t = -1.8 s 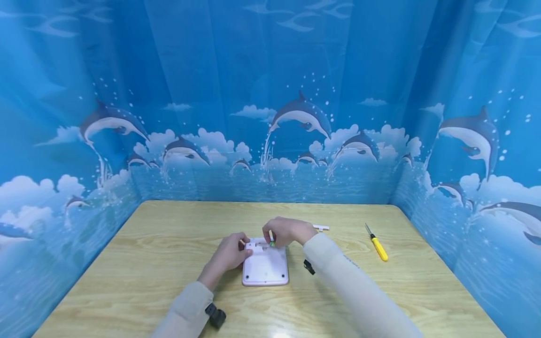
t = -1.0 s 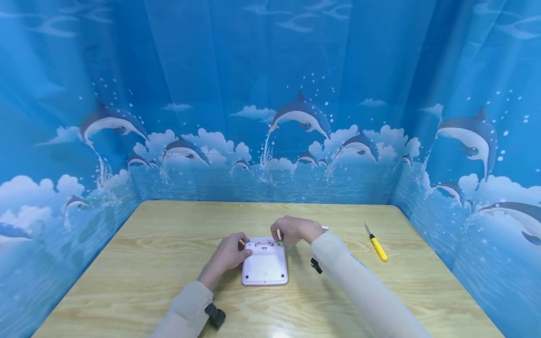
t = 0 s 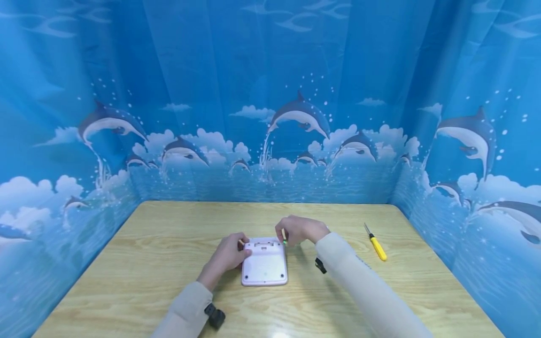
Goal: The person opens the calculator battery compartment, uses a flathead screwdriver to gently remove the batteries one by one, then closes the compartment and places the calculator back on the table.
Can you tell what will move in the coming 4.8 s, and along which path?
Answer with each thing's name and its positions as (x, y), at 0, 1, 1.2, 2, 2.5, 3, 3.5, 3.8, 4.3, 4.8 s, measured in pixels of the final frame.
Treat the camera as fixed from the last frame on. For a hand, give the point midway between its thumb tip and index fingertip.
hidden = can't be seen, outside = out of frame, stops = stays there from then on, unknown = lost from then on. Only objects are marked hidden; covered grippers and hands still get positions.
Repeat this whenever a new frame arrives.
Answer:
green battery: (285, 238) (291, 240) (294, 239) (305, 240) (313, 239) (320, 239) (326, 239) (328, 240) (332, 240) (335, 241)
right hand: (288, 243) (294, 244) (297, 244) (307, 246) (314, 246) (324, 244) (328, 244) (331, 245) (335, 245) (338, 246)

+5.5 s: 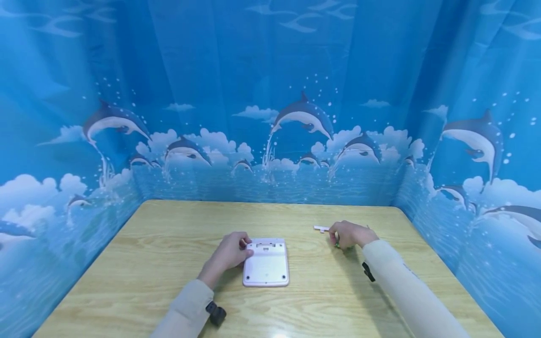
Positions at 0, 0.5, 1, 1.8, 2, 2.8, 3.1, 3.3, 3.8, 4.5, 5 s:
green battery: (337, 241) (340, 242) (344, 243) (348, 245) (348, 245) (349, 246) (349, 246) (349, 246) (351, 246) (351, 246) hidden
right hand: (341, 247) (343, 246) (348, 246) (351, 246) (351, 246) (352, 247) (351, 247) (351, 248) (341, 239) (321, 232) (320, 233)

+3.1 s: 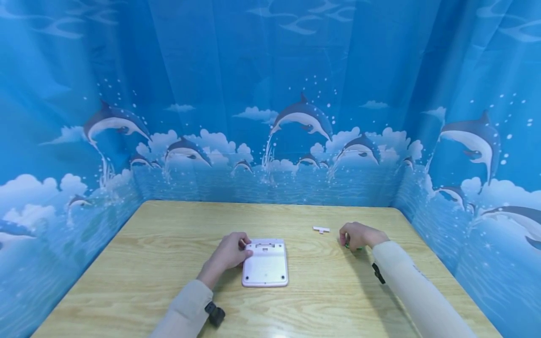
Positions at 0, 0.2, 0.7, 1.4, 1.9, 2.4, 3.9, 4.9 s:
right hand: (350, 248) (350, 248) (340, 240) (320, 232) (320, 233) (319, 232) (317, 229) (309, 235)

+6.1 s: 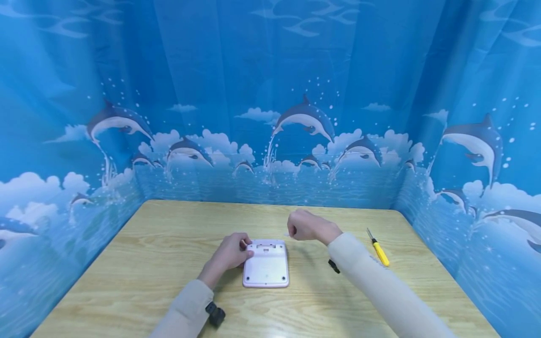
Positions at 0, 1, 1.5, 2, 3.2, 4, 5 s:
right hand: (296, 236) (272, 241) (267, 243) (264, 244) (262, 249) stops

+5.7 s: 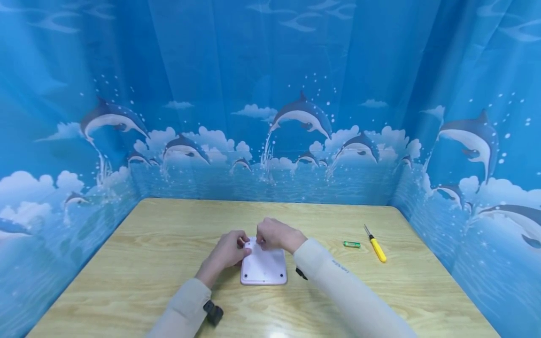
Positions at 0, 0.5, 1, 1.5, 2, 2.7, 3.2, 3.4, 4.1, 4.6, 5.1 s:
right hand: (259, 246) (259, 245) (260, 244) (262, 245) (258, 245) (270, 240) (275, 246) (276, 247) stops

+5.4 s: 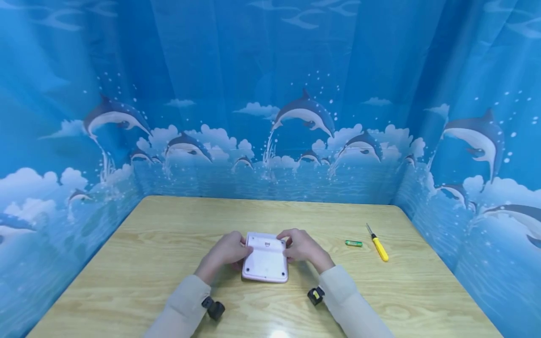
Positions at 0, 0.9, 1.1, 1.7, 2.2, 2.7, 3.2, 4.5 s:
pink and white calculator: (265, 258) (266, 252) (267, 251) (265, 245) (265, 244) (270, 237) (276, 241) (273, 251)
left hand: (248, 251) (255, 240) (258, 240) (268, 238) (263, 240) (265, 243) (275, 252) (250, 241)
right hand: (280, 249) (280, 248) (280, 247) (274, 250) (277, 237) (281, 223) (284, 224) (286, 229)

